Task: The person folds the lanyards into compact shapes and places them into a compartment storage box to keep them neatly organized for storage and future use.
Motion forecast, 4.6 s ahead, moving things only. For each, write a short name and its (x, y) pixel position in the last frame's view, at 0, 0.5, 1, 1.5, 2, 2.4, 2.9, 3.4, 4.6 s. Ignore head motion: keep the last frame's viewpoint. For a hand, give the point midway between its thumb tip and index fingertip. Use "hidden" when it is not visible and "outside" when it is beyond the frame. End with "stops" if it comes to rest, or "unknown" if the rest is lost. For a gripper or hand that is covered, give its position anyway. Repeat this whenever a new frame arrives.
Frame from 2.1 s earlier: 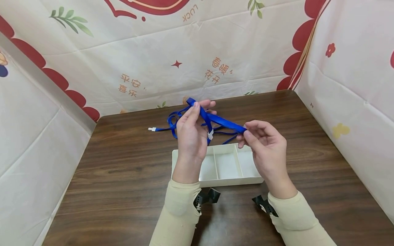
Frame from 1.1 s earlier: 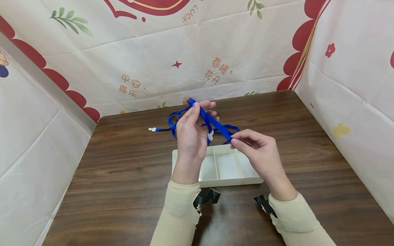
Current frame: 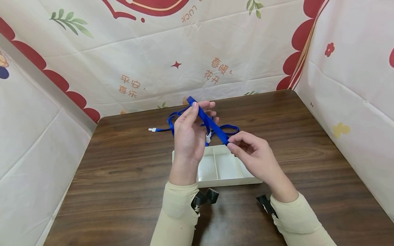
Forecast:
left hand: (208, 103) (207, 103) (216, 106) (220, 107) (204, 94) (206, 98) (207, 101) (204, 100) (209, 102)
right hand: (235, 146) (236, 146) (230, 140) (226, 142) (226, 151) (228, 161) (232, 164) (233, 160) (239, 158)

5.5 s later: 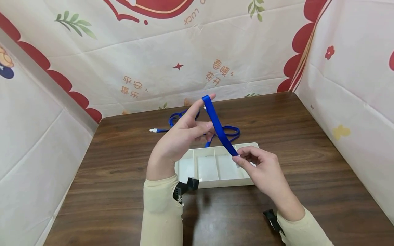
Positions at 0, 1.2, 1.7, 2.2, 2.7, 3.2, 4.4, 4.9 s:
blue lanyard with white clip: (219, 128) (250, 143) (247, 145) (244, 149) (244, 151) (244, 150) (230, 131) (225, 132)
left hand: (220, 109) (252, 127) (252, 132) (252, 135) (251, 136) (249, 138) (242, 129) (235, 124)
right hand: (241, 157) (254, 130) (252, 134) (250, 139) (249, 142) (250, 139) (236, 144) (234, 145)

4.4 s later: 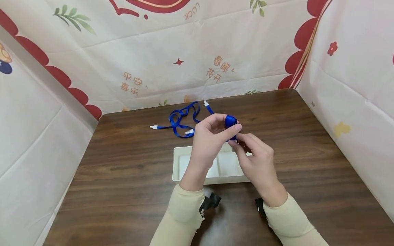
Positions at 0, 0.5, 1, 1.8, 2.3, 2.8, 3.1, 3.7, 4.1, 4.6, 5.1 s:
blue lanyard with white clip: (231, 128) (227, 128) (227, 124) (220, 130) (221, 127) (223, 128) (225, 125) (223, 131) stops
left hand: (243, 125) (236, 121) (231, 112) (229, 113) (223, 110) (225, 113) (230, 114) (229, 119) stops
right hand: (237, 141) (235, 142) (233, 139) (228, 141) (230, 136) (232, 137) (234, 138) (234, 146) (228, 148) stops

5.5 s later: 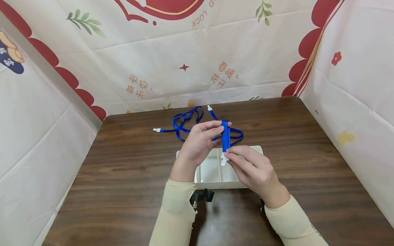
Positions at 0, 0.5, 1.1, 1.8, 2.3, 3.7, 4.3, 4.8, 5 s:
blue lanyard with white clip: (225, 140) (229, 138) (235, 138) (235, 141) (238, 143) (253, 162) (251, 166) (251, 169) (252, 171)
left hand: (233, 127) (236, 131) (239, 137) (239, 136) (241, 141) (192, 165) stops
right hand: (231, 158) (234, 147) (242, 137) (241, 140) (245, 140) (258, 162) (260, 168) (259, 170) (258, 173)

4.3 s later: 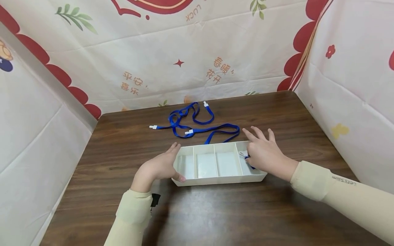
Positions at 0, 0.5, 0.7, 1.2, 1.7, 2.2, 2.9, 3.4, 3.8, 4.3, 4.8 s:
blue lanyard with white clip: (219, 131) (219, 131) (219, 131) (219, 131) (219, 131) (208, 134) (207, 132) (211, 133) (211, 130) stops
right hand: (257, 162) (256, 164) (255, 167) (252, 147) (233, 137) (212, 133) (209, 131) (206, 126) (210, 123) (209, 111) (212, 113)

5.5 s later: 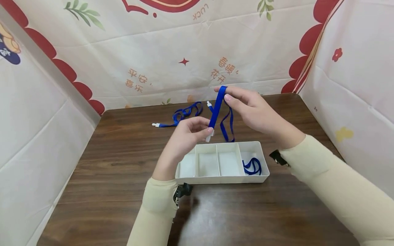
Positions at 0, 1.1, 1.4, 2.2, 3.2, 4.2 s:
blue lanyard with white clip: (223, 114) (230, 121) (231, 119) (238, 120) (238, 118) (242, 116)
left hand: (219, 128) (236, 146) (239, 147) (247, 154) (252, 150) (242, 147)
right hand: (224, 93) (233, 97) (234, 94) (239, 86) (240, 88) (248, 86)

